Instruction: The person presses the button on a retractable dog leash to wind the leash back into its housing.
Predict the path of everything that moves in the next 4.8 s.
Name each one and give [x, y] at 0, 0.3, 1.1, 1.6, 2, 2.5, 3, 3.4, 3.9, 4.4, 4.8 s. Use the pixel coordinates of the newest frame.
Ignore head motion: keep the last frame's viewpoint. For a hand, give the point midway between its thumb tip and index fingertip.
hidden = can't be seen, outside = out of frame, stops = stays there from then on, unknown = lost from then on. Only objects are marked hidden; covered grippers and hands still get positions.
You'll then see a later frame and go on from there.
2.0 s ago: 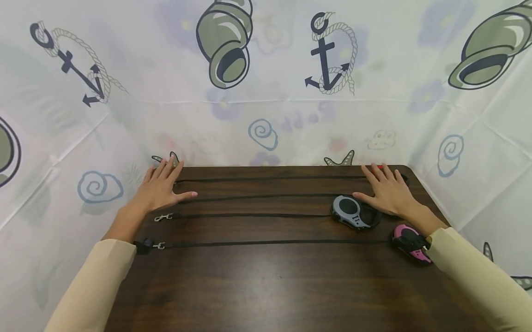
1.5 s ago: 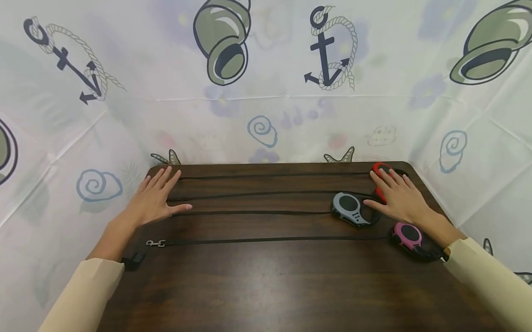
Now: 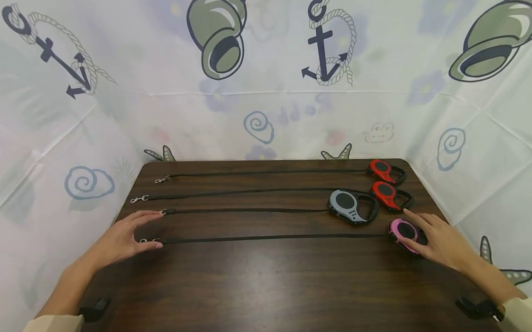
pink retractable dog leash: [407, 234] [407, 234] [407, 234] [407, 234] [408, 236] [409, 236] [410, 235] [411, 233] [417, 229] [418, 222] [418, 220]
left hand: [157, 230] [155, 237] [147, 245] [146, 245] [152, 243] [155, 243] [155, 242] [155, 242] [155, 239] [155, 233] [154, 228]
right hand: [394, 227] [403, 235] [405, 246] [406, 245] [408, 245] [408, 246] [408, 243] [408, 240] [411, 231] [413, 223] [413, 218]

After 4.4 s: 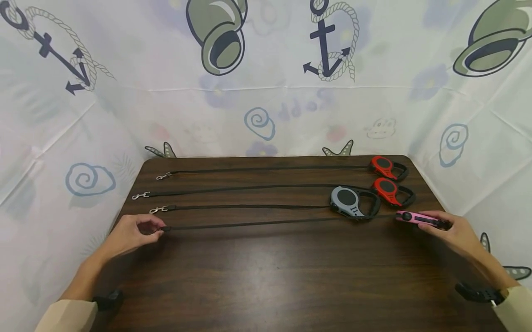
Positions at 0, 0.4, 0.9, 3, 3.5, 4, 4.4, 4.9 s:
pink retractable dog leash: [419, 219] [419, 217] [418, 212] [409, 195] [409, 195] [406, 195] [402, 194] [399, 195]
left hand: [157, 230] [156, 225] [151, 219] [138, 201] [137, 200] [138, 199] [141, 197] [147, 197]
right hand: [414, 220] [414, 215] [414, 206] [410, 181] unknown

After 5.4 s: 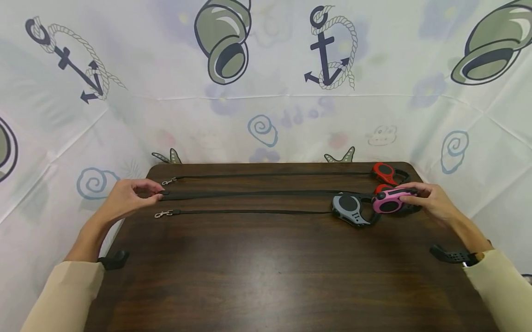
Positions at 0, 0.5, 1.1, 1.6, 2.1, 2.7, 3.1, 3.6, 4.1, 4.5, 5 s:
pink retractable dog leash: [393, 201] [386, 202] [378, 203] [370, 204] [362, 205] [355, 205] [350, 205] [341, 205] [333, 205] [326, 207] [318, 206]
left hand: [156, 195] [162, 193] [166, 195] [172, 195] [178, 195] [186, 196] [192, 198] [199, 201] [205, 202] [210, 203] [219, 204]
right hand: [390, 194] [382, 194] [374, 195] [367, 196] [359, 196] [352, 196] [346, 198] [337, 199] [329, 199] [321, 200] [313, 201]

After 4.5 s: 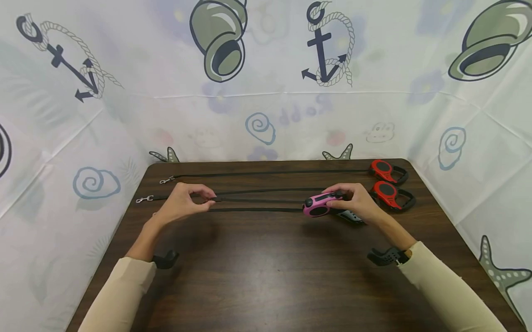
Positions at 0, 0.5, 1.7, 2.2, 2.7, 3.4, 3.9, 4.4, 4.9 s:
pink retractable dog leash: [323, 205] [316, 204] [298, 206] [292, 207] [289, 208] [291, 211] [294, 217] [295, 225] [297, 226]
left hand: [207, 202] [217, 203] [243, 205] [251, 206] [257, 208] [263, 212] [266, 220] [269, 226] [272, 223]
right hand: [319, 198] [311, 199] [293, 199] [287, 200] [284, 202] [287, 202] [290, 206] [291, 213] [295, 217]

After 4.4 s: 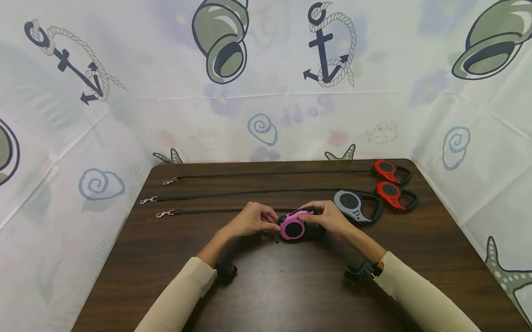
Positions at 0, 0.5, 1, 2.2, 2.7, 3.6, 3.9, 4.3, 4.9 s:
left hand: [271, 226] [274, 223] [273, 227] [252, 218] [231, 213] [184, 206] [173, 207] [170, 211] [171, 212]
right hand: [293, 214] [297, 218] [299, 220] [321, 212] [338, 212] [352, 215] stops

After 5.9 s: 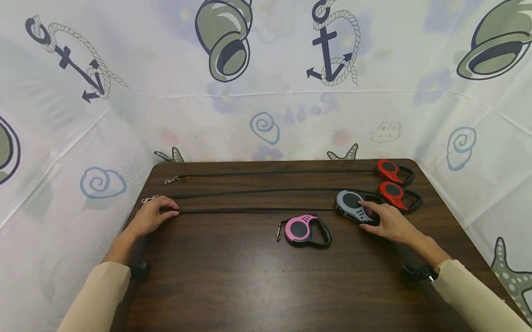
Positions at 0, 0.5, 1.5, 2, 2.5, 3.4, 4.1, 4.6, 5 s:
gray retractable dog leash: [357, 207] [358, 203] [362, 197] [365, 198] [370, 198] [370, 200] [369, 200] [364, 202] [361, 201]
left hand: [172, 212] [172, 207] [171, 204] [171, 204] [173, 210] [171, 208] [170, 205] [172, 202] [177, 200]
right hand: [353, 214] [355, 208] [360, 196] [365, 192] [372, 191] [376, 188] [374, 189] [367, 192] [363, 194]

